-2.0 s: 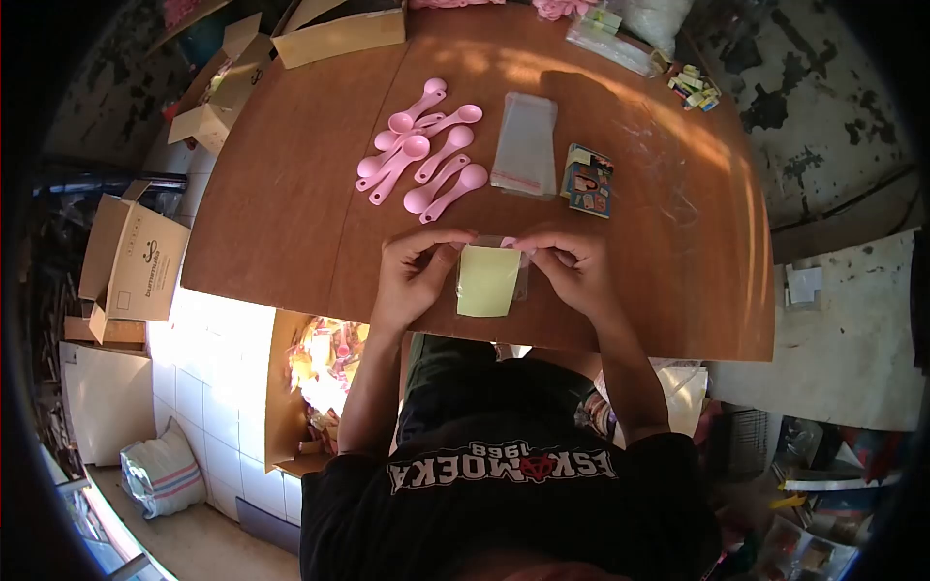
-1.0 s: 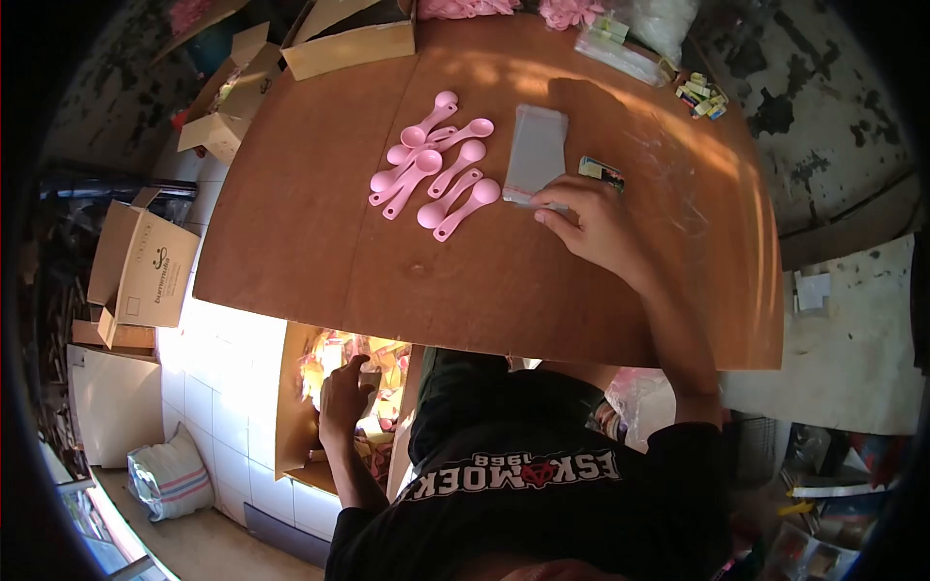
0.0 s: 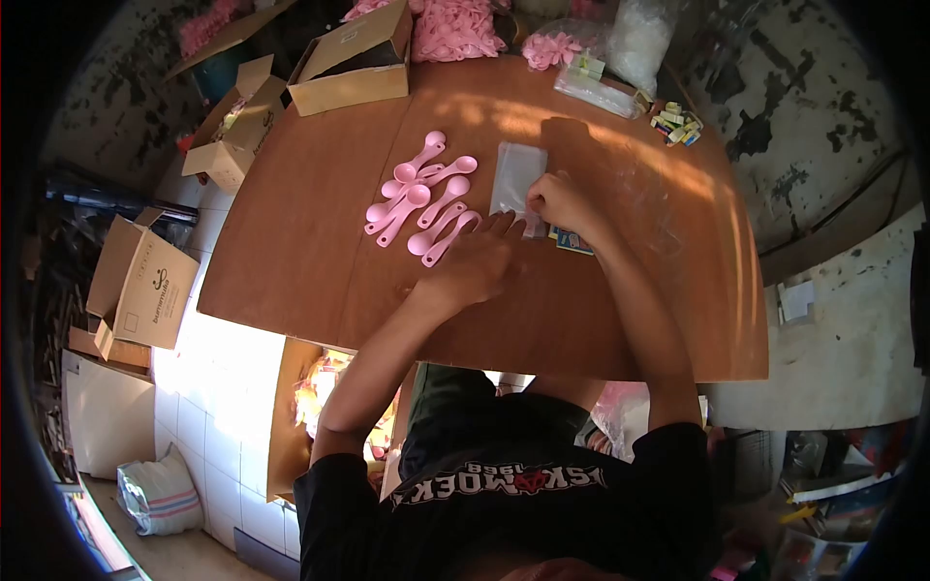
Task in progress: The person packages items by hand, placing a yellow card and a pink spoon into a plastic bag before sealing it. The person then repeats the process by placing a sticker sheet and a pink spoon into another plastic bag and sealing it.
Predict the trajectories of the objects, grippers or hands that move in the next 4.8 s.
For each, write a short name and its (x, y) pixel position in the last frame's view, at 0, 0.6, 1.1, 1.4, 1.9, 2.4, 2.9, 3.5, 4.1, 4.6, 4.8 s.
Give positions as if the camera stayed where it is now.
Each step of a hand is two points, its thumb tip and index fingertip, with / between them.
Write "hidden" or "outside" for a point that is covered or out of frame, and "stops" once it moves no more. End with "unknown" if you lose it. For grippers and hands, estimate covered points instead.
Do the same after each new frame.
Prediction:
clear plastic bag: (517, 189) (534, 295) (472, 273) (461, 292) (453, 315) (468, 305) (492, 269) (485, 292) (493, 305) (478, 313) (468, 315)
yellow-backed printed card: (573, 238) (573, 238) (572, 220) (570, 217) (483, 269) (474, 346) (478, 325) (517, 271) (490, 310) (465, 329) (457, 332)
left hand: (521, 263)/(520, 225) (512, 294)/(516, 281) (463, 281)/(463, 265) (451, 287)/(458, 284) (463, 302)/(467, 295) (479, 295)/(481, 277) (483, 290)/(482, 259) (495, 296)/(498, 274) (500, 304)/(500, 277) (494, 293)/(492, 266) (486, 302)/(473, 259)
right hand: (533, 203)/(530, 202) (551, 282)/(550, 278) (581, 254)/(582, 239) (603, 225)/(607, 216) (541, 243)/(543, 231) (517, 315)/(510, 313) (524, 298)/(510, 295) (557, 258)/(557, 244) (525, 296)/(521, 285) (509, 312)/(500, 296) (489, 298)/(476, 281)

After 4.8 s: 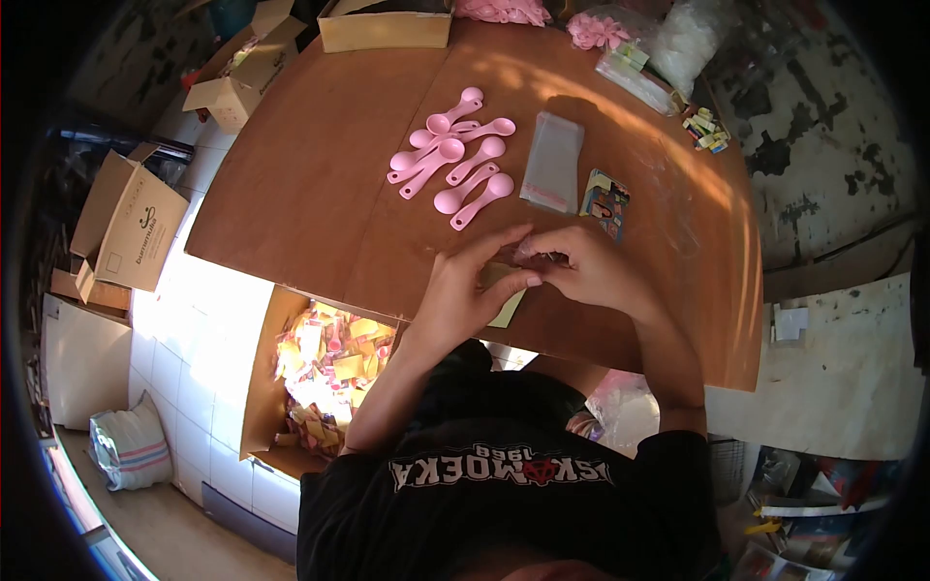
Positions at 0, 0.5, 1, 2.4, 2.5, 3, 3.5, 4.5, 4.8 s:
clear plastic bag: (510, 286) (448, 272) (453, 276) (543, 270) (547, 270) (546, 294) (561, 284) (584, 207) (555, 263)
yellow-backed printed card: (507, 305) (441, 299) (447, 305) (531, 300) (534, 300) (527, 317) (544, 306) (547, 297) (548, 293)
pink plastic spoon: (487, 131) (478, 130) (487, 134) (590, 273) (584, 279) (624, 248) (616, 237) (602, 205) hidden
left hand: (532, 275)/(525, 227) (454, 273)/(439, 229) (463, 279)/(451, 236) (551, 277)/(545, 228) (551, 277)/(552, 230) (545, 306)/(559, 256) (559, 310)/(565, 245) (548, 266)/(524, 201) (551, 250)/(551, 221)
right hand: (530, 271)/(519, 251) (486, 131)/(476, 120) (506, 118)/(493, 112) (592, 277)/(587, 263) (582, 286)/(579, 274) (624, 254)/(622, 247) (626, 237)/(665, 194) (644, 214)/(642, 196) (585, 253)/(576, 232)

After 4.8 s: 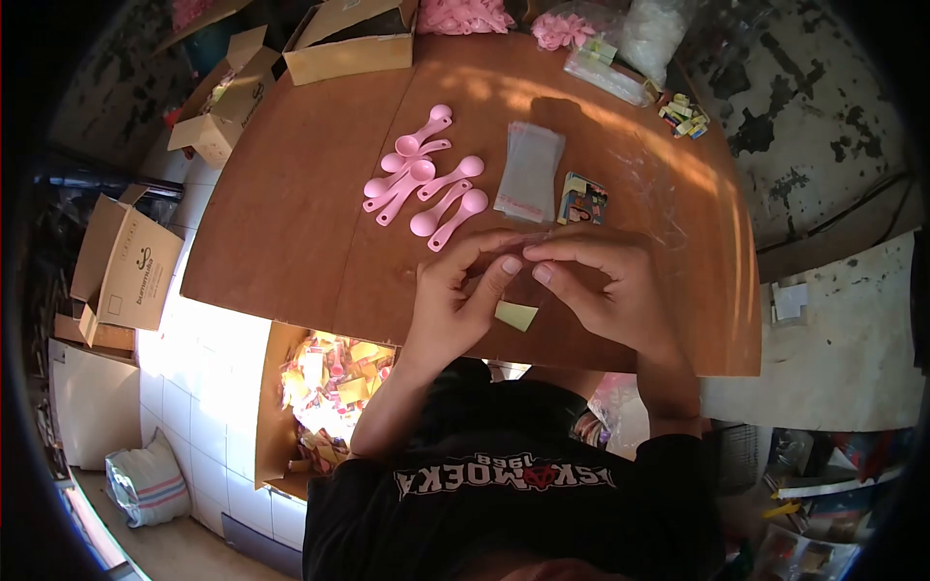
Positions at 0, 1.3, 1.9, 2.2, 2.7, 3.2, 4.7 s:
clear plastic bag: (520, 280) (567, 317) (569, 325) (560, 327) (542, 350) (554, 327) (533, 304)
yellow-backed printed card: (516, 311) (557, 344) (554, 360) (545, 355) (540, 354) (533, 353) (531, 323)
thin clear adhesive liner strip: hidden hidden hidden hidden (560, 346) (644, 308) hidden
left hand: (516, 268)/(514, 237) (569, 302)/(575, 280) (552, 309)/(574, 282) (546, 309)/(564, 279) (515, 342)/(537, 330) (538, 320)/(553, 300) (532, 289)/(530, 254)
right hand: (547, 268)/(536, 248) (590, 288)/(596, 277) (630, 305)/(631, 293) (580, 299)/(590, 283) (572, 336)/(576, 333) (682, 297)/(680, 297) (566, 281)/(559, 265)

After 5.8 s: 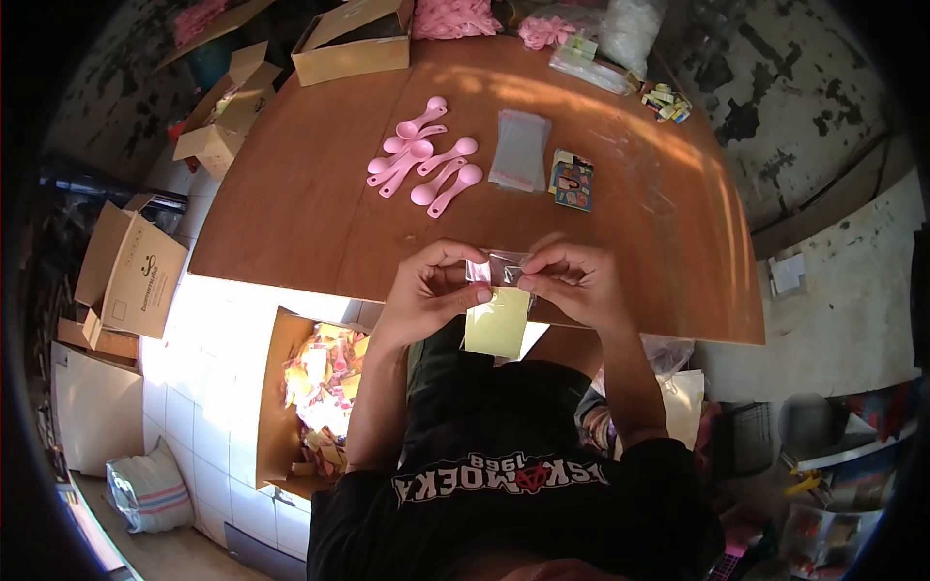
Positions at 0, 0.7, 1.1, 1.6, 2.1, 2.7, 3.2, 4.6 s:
clear plastic bag: (520, 150) (520, 150) (519, 150) (519, 149) (518, 150) (518, 151) (507, 185) (512, 191)
yellow-backed printed card: (573, 180) (573, 180) (573, 180) (573, 180) (573, 180) (573, 180) (573, 180) (536, 133)
left hand: (487, 292)/(483, 261) (352, 392)/(326, 374) (369, 371)/(354, 351) (388, 364)/(393, 351) (458, 363)/(477, 346) (472, 183)/(488, 171) (488, 168)/(516, 147) (511, 170)/(520, 147)
right hand: (524, 282)/(525, 270) (520, 273)/(513, 266) (527, 182)/(528, 178) (521, 172)/(527, 171) (530, 159)/(536, 161) (534, 162)/(538, 163) (530, 168)/(534, 168) (576, 122)/(575, 121)

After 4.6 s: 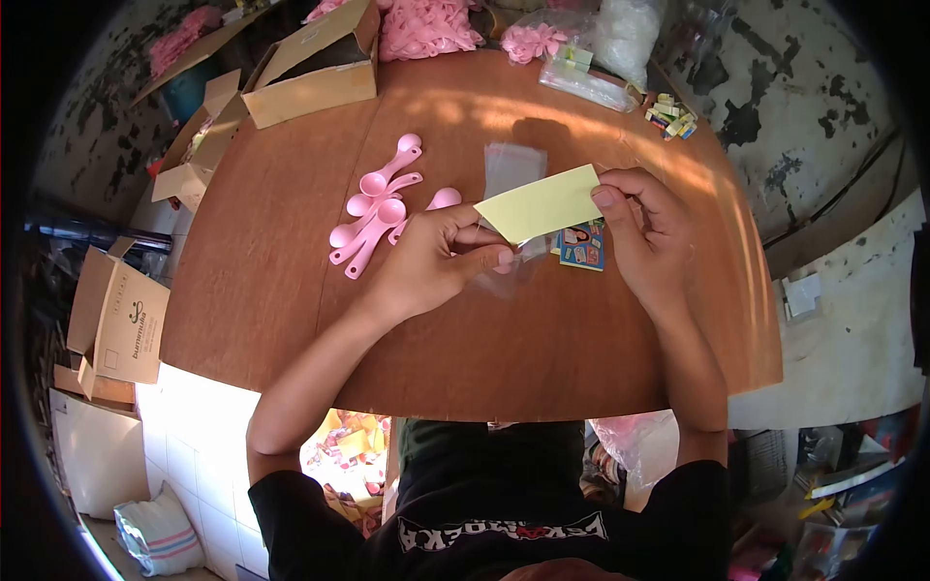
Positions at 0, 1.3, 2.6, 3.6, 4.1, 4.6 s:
clear plastic bag: (509, 266) (472, 264) (487, 261) (479, 315) (482, 316) (487, 267)
yellow-backed printed card: (541, 205) (534, 196) (486, 273) (495, 330) (495, 331) (489, 285)
pink plastic spoon: (388, 171) (388, 171) (388, 171) (388, 171) (394, 163) (580, 147)
left hand: (507, 257)/(518, 218) (481, 224)/(480, 182) (507, 249)/(516, 222) (523, 324)/(534, 300) (521, 330)/(535, 304) (515, 272)/(513, 248)
right hand: (599, 189)/(596, 185) (591, 173)/(579, 173) (517, 261)/(514, 246) (456, 177)/(446, 165) (425, 162)/(426, 152) (635, 122)/(617, 123)

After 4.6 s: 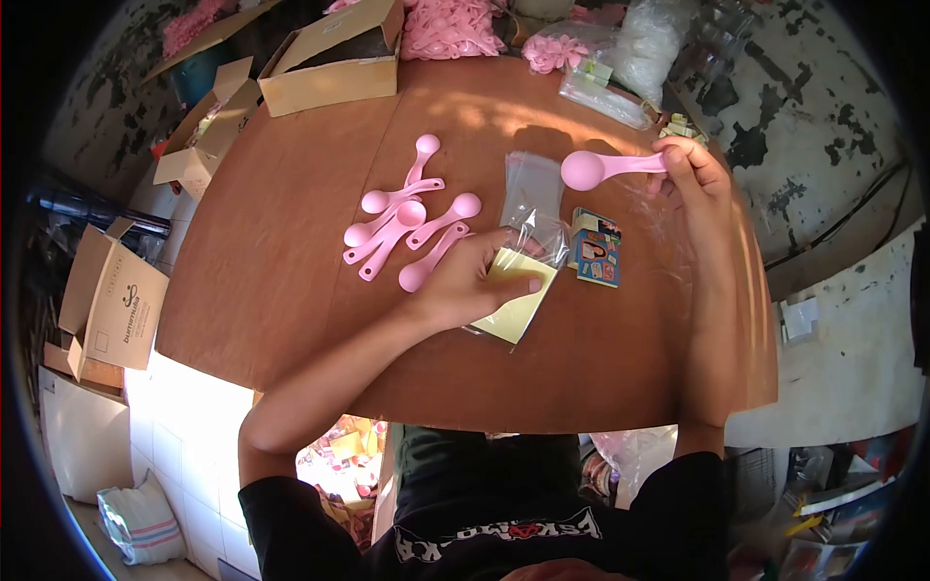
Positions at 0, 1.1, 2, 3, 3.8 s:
clear plastic bag: (519, 279) (513, 287) (505, 295) (523, 295) (536, 269)
yellow-backed printed card: (510, 296) (504, 301) (498, 313) (516, 305) (530, 281)
pink plastic spoon: (616, 167) (593, 220) (580, 222) (592, 229) (602, 228)
left hand: (541, 285)/(538, 261) (535, 271)/(536, 251) (532, 263)/(536, 253) (551, 258)/(559, 234) (546, 227)/(558, 217)
right hand: (670, 147)/(651, 146) (623, 182)/(608, 186) (613, 189)/(600, 191) (620, 194)/(603, 196) (622, 212)/(616, 191)

